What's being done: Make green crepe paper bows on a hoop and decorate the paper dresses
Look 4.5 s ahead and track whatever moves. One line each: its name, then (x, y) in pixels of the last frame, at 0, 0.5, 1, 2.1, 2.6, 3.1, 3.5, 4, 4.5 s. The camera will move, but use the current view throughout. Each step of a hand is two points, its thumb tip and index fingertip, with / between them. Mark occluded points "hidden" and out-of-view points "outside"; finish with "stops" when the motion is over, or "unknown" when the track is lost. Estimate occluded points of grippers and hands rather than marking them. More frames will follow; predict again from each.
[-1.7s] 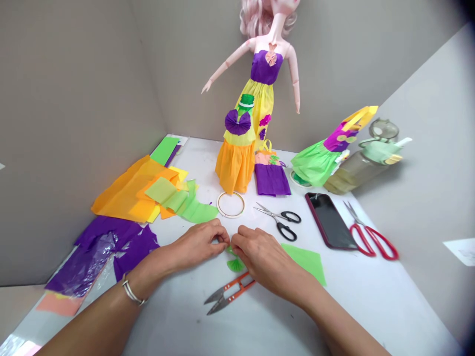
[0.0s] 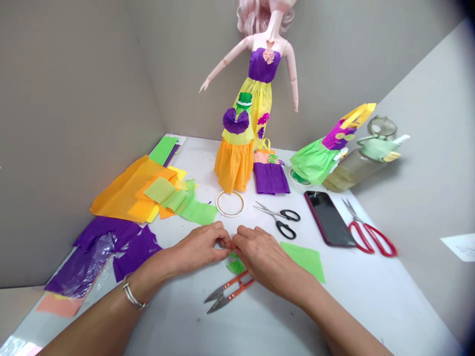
green crepe paper bow: (235, 261) (235, 256) (234, 254) (233, 249) (233, 247) (232, 231) (235, 238) stops
left hand: (225, 250)/(228, 251) (226, 248)/(230, 250) (229, 246)/(231, 248) (230, 238)/(230, 237) (234, 238)/(233, 236) (229, 226)/(224, 228) (220, 216)/(218, 214) stops
right hand: (239, 248)/(237, 255) (244, 237)/(239, 245) (241, 246)/(237, 250) (241, 240)/(237, 243) (239, 237)/(236, 241) (242, 232)/(240, 233) (249, 231)/(248, 236) (244, 218)/(234, 215) (245, 217)/(241, 223)

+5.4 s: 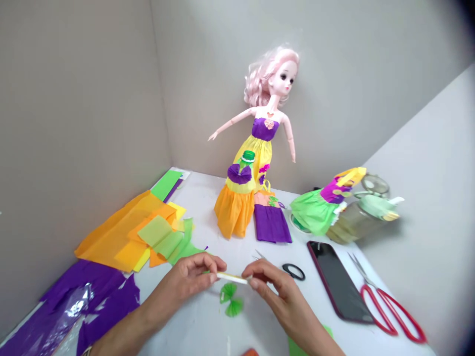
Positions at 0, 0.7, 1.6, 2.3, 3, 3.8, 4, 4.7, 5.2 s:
thin white tape roll: (232, 278) (240, 259) (272, 255) (265, 248) (242, 257) stops
black-handled scissors: (285, 270) (287, 266) (283, 302) (310, 310) (298, 276) (310, 285) stops
left hand: (218, 274)/(215, 277) (224, 254)/(222, 257) (258, 254)/(255, 256) (259, 259)/(255, 261) (242, 281)/(239, 282) (233, 290)/(249, 298) (234, 290)/(250, 298) (229, 273)/(236, 273) (222, 285)/(230, 286)
right hand: (255, 277)/(250, 280) (301, 281)/(289, 267) (287, 298)/(258, 288) (314, 321)/(280, 295) (309, 287)/(297, 274) (253, 284)/(254, 303) (252, 284)/(256, 303) (254, 287)/(253, 291) (248, 294)/(236, 265)

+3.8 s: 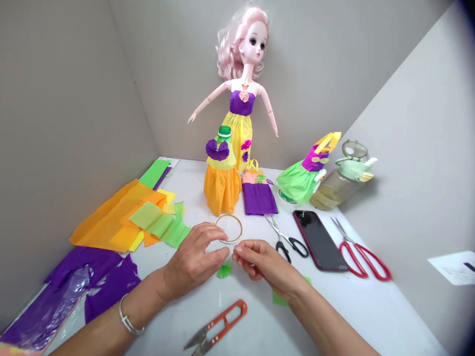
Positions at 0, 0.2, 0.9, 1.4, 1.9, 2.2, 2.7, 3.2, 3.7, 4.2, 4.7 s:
green crepe paper bow: (224, 269) (224, 269) (224, 269) (222, 264) (220, 264) (220, 264) (219, 262) (221, 261) (224, 252) (227, 255) (228, 257)
left hand: (218, 254)/(232, 258) (219, 253)/(233, 258) (216, 241)/(222, 241) (212, 253)/(218, 254) (212, 249)/(215, 252) (215, 245)/(215, 249) (217, 241)/(219, 244) (224, 248)/(219, 249) (222, 243)/(217, 246) (224, 247)/(220, 249) (225, 249)/(220, 251)
right hand: (235, 245)/(237, 262) (233, 246)/(239, 261) (237, 249)/(237, 253) (236, 259)/(223, 235) (229, 255)/(213, 237) (233, 255)/(215, 236) (233, 257)/(214, 240) (233, 258)/(218, 238) (233, 246)/(233, 254) (232, 246)/(232, 254) (233, 248)/(236, 234)

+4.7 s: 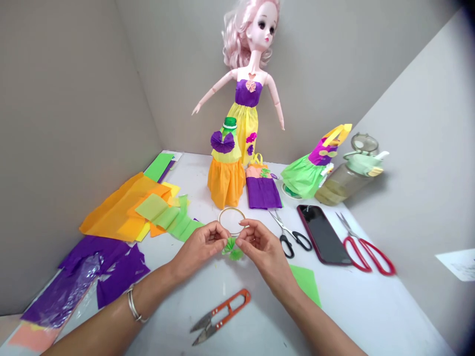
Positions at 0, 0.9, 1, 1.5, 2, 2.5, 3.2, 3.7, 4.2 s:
right hand: (238, 240)/(241, 227) (238, 242)/(240, 227) (240, 239)/(241, 228) (238, 243)/(236, 251) (238, 243)/(237, 251) (238, 243)/(237, 251) (236, 246)/(235, 249) (247, 238)/(239, 240) (239, 250)/(241, 252)

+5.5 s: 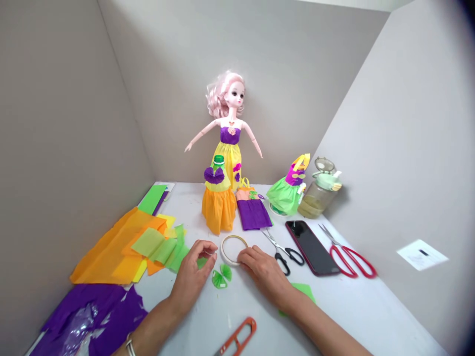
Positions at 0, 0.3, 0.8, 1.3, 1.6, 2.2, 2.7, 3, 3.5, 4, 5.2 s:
thin white tape roll: (235, 249) (234, 251) (232, 253) (233, 253) (231, 255) (236, 256) (236, 251) (237, 259) (242, 270) (244, 273) (245, 251)
black-handled scissors: (282, 250) (282, 250) (282, 250) (282, 250) (282, 250) (282, 250) (282, 252) (283, 250) (273, 264) (274, 267) (280, 249)
left hand: (217, 255)/(216, 251) (220, 258)/(218, 257) (221, 262)/(222, 261) (219, 260)/(222, 262) (220, 257)/(220, 261) (229, 243)/(226, 249) (237, 237)/(233, 240) (236, 242)/(233, 245) (244, 252)/(241, 254) (249, 253)/(244, 257) (242, 236)/(241, 239)
right hand: (242, 263)/(237, 268) (241, 266)/(239, 271) (239, 270)/(237, 276) (239, 271)/(238, 277) (239, 272)/(238, 277) (260, 253)/(256, 250) (291, 261)/(288, 256) (289, 260)/(278, 247) (285, 275)/(269, 262) (286, 272)/(267, 265) (256, 260)/(249, 251)

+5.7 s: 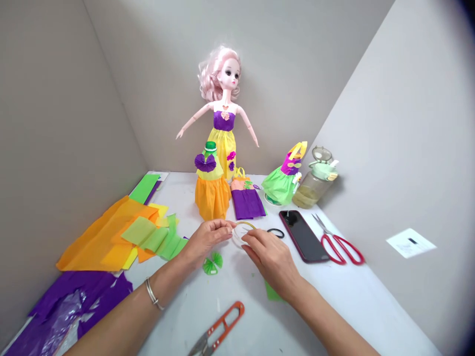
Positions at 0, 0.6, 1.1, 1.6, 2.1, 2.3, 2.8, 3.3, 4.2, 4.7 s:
green crepe paper bow: (212, 263) (212, 263) (212, 263) (212, 263) (212, 263) (213, 265) (210, 268) (210, 268) (225, 252) (235, 249)
left hand: (235, 229)/(234, 232) (243, 237)/(242, 242) (244, 238)/(240, 243) (240, 236)/(239, 238) (211, 252)/(214, 250) (216, 257)/(220, 253) (212, 263)/(217, 260) (205, 258)/(209, 257) (225, 242)/(227, 240) (240, 245)/(236, 247)
right hand: (250, 244)/(243, 244) (250, 251)/(241, 246) (250, 251)/(242, 248) (250, 250)/(243, 248) (237, 252)/(236, 231) (236, 255)/(235, 230) (236, 255)/(234, 231) (231, 263)/(229, 234) (236, 246)/(238, 223) (242, 243)/(247, 220)

